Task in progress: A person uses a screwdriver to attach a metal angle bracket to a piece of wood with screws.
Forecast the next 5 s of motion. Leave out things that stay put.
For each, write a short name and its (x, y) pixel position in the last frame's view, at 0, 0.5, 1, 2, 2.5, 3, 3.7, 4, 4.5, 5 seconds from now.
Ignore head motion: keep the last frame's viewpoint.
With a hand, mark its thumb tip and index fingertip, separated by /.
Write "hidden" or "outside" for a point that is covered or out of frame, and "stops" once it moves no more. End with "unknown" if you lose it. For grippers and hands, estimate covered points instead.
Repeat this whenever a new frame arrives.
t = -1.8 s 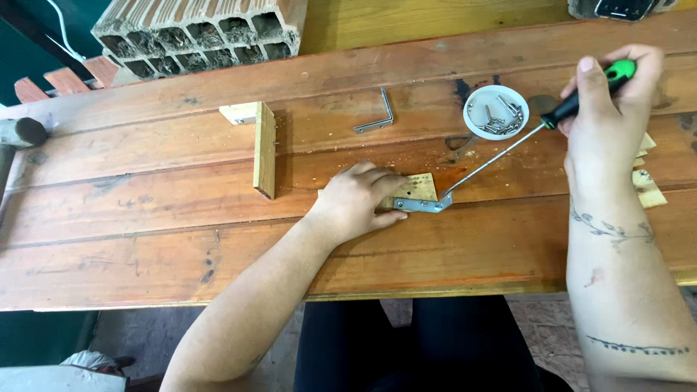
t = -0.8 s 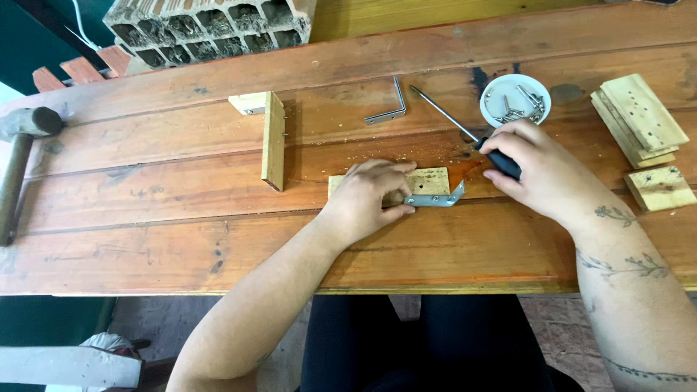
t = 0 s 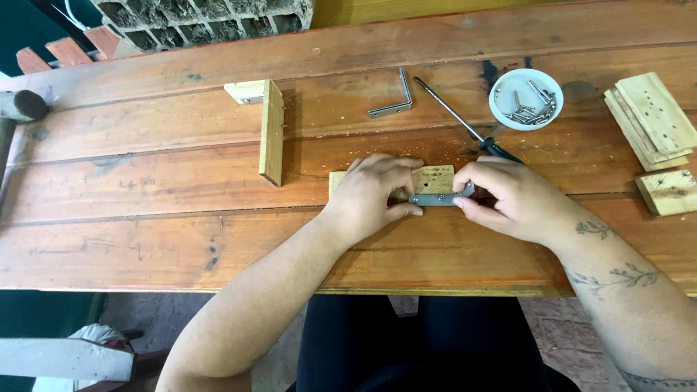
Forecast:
small silver screw: hidden hidden hidden (433, 153) hidden hidden hidden hidden hidden (415, 197)
left hand: (422, 213)/(403, 196) (414, 213)/(404, 196) (412, 211)/(403, 195) (416, 208)/(404, 190) (416, 210)/(406, 191) (416, 215)/(413, 165) (407, 214)/(402, 189) (409, 212)/(403, 182) (412, 211)/(409, 183) (414, 204)/(411, 197)
right hand: (457, 202)/(461, 193) (532, 151)/(522, 134) (508, 119)/(507, 113) (447, 159)/(441, 158) (425, 195)/(427, 197) (421, 196)/(415, 195) (421, 202)/(425, 198) (425, 198)/(422, 193) (417, 200)/(420, 188) (510, 182)/(520, 151)

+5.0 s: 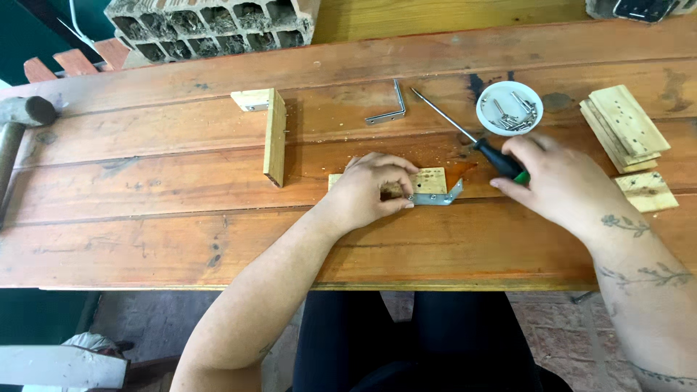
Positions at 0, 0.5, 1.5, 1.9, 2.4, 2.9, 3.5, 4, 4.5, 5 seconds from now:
green and black screwdriver: (477, 143) (522, 89) (434, 122) (434, 136) (430, 120) (421, 119) (423, 132) (420, 114) (424, 125) (405, 117)
right hand: (498, 184)/(506, 155) (567, 48)/(571, 29) (449, 83)/(441, 46) (451, 114)/(415, 85) (416, 90)/(421, 46) (397, 125)/(399, 63) (420, 142)/(392, 87) (379, 132)/(393, 50) (400, 160)/(389, 90) (364, 127)/(356, 87)

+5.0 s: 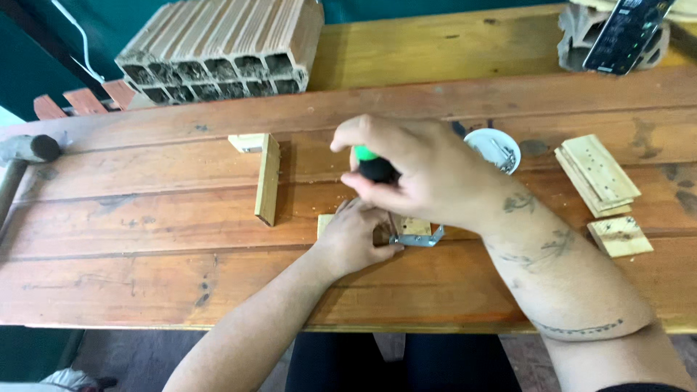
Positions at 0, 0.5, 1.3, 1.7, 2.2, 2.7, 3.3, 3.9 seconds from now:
green and black screwdriver: (381, 181) (387, 186) (393, 197) (400, 180) (402, 172) (408, 175) (412, 192) (400, 173)
right hand: (348, 181)/(339, 148) (386, 169)/(363, 136) (401, 188)/(372, 159) (397, 184)/(379, 146) (375, 160)/(379, 140) (388, 185)/(405, 138) (401, 190)/(411, 166) (393, 176)/(373, 126)

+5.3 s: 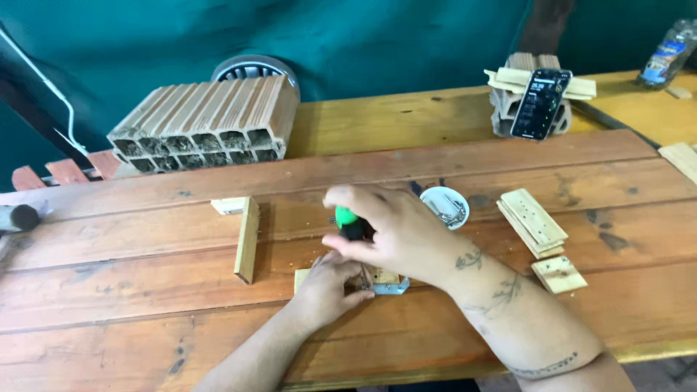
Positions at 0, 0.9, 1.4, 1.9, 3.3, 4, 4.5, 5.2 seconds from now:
green and black screwdriver: (356, 234) (367, 224) (362, 228) (346, 232) (356, 238) (362, 235) (353, 230) (361, 222)
right hand: (328, 244)/(333, 206) (333, 237)/(349, 208) (353, 234)/(334, 207) (352, 244)/(317, 211) (358, 251)/(341, 224) (361, 247)/(338, 226) (325, 241)/(350, 211) (331, 231)/(359, 202)

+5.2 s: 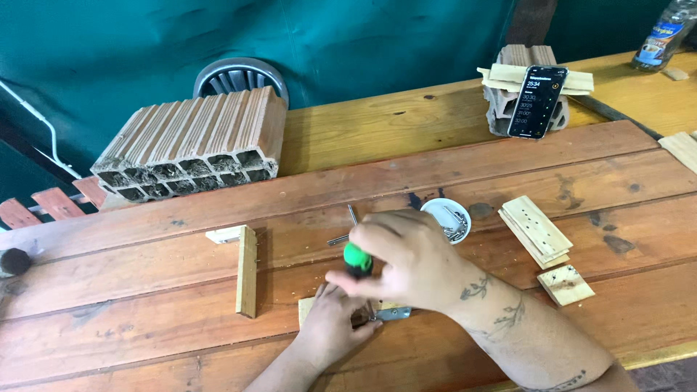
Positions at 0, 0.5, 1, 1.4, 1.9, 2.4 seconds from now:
green and black screwdriver: (360, 270) (352, 277) (363, 281) (362, 295) (363, 287) (358, 288)
right hand: (330, 280)/(357, 251) (353, 277)/(327, 267) (346, 305)/(331, 264) (342, 314)/(319, 270) (359, 297)/(330, 268) (359, 293)/(324, 271)

